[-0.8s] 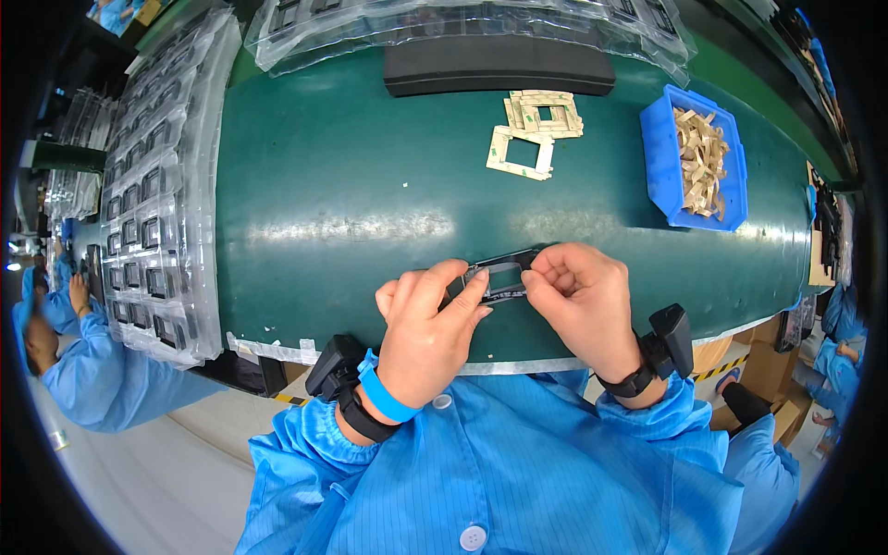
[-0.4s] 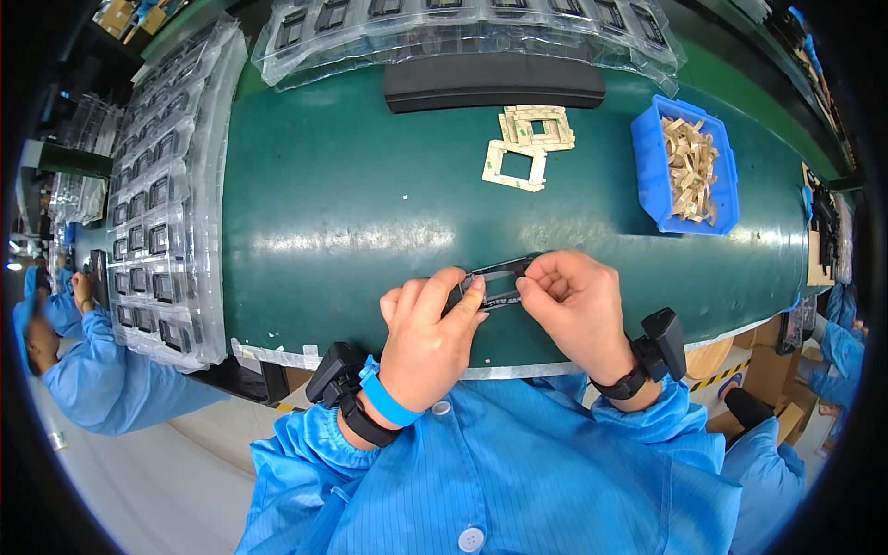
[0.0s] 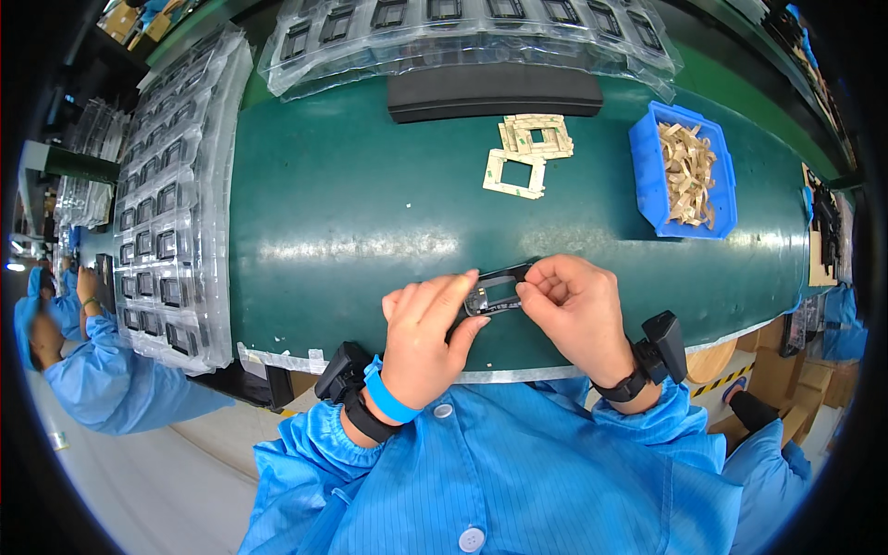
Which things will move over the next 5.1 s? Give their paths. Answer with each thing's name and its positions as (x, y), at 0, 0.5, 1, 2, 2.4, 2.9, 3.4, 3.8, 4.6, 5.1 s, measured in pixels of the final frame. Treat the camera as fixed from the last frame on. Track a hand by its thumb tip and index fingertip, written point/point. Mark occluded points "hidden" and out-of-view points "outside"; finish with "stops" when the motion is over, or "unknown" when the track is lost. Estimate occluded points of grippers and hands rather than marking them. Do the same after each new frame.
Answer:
black plastic housing frame: (497, 290) (508, 284) (507, 286) (511, 275) (484, 291) (483, 291) (472, 296) (488, 294) (482, 296) (493, 294)
left hand: (478, 323)/(478, 278) (509, 332)/(476, 276) (492, 256)/(499, 237) (511, 299)/(508, 282) (475, 321)/(490, 307) (474, 322)/(490, 306) (480, 329)/(494, 304) (477, 325)/(495, 307) (479, 326)/(472, 305) (473, 275)/(472, 267)
right hand: (522, 286)/(528, 283) (549, 261)/(548, 246) (534, 266)/(535, 250) (537, 269)/(549, 280) (529, 291)/(524, 277) (523, 302)/(506, 282) (483, 287)/(472, 281) (503, 281)/(497, 272) (699, 180)/(699, 172) (505, 283)/(509, 275)

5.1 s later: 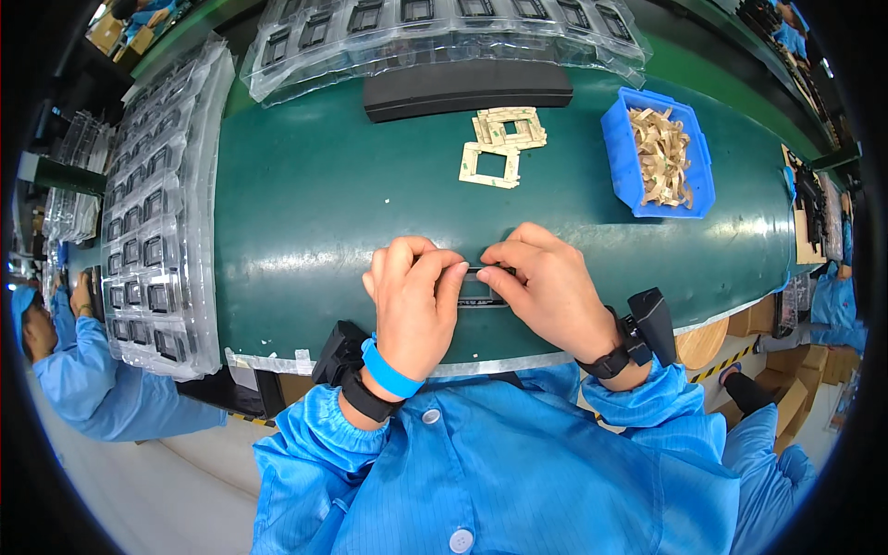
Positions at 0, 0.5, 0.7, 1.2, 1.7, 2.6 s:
left hand: (455, 268)/(454, 260) (460, 270)/(457, 267) (464, 269)/(460, 264) (463, 289)/(449, 283) (469, 316)/(444, 247) (493, 322)/(472, 295)
right hand: (487, 273)/(491, 266) (491, 273)/(496, 269) (495, 271)/(495, 268) (503, 289)/(502, 262) (499, 295)/(485, 271) (493, 268)/(503, 263)

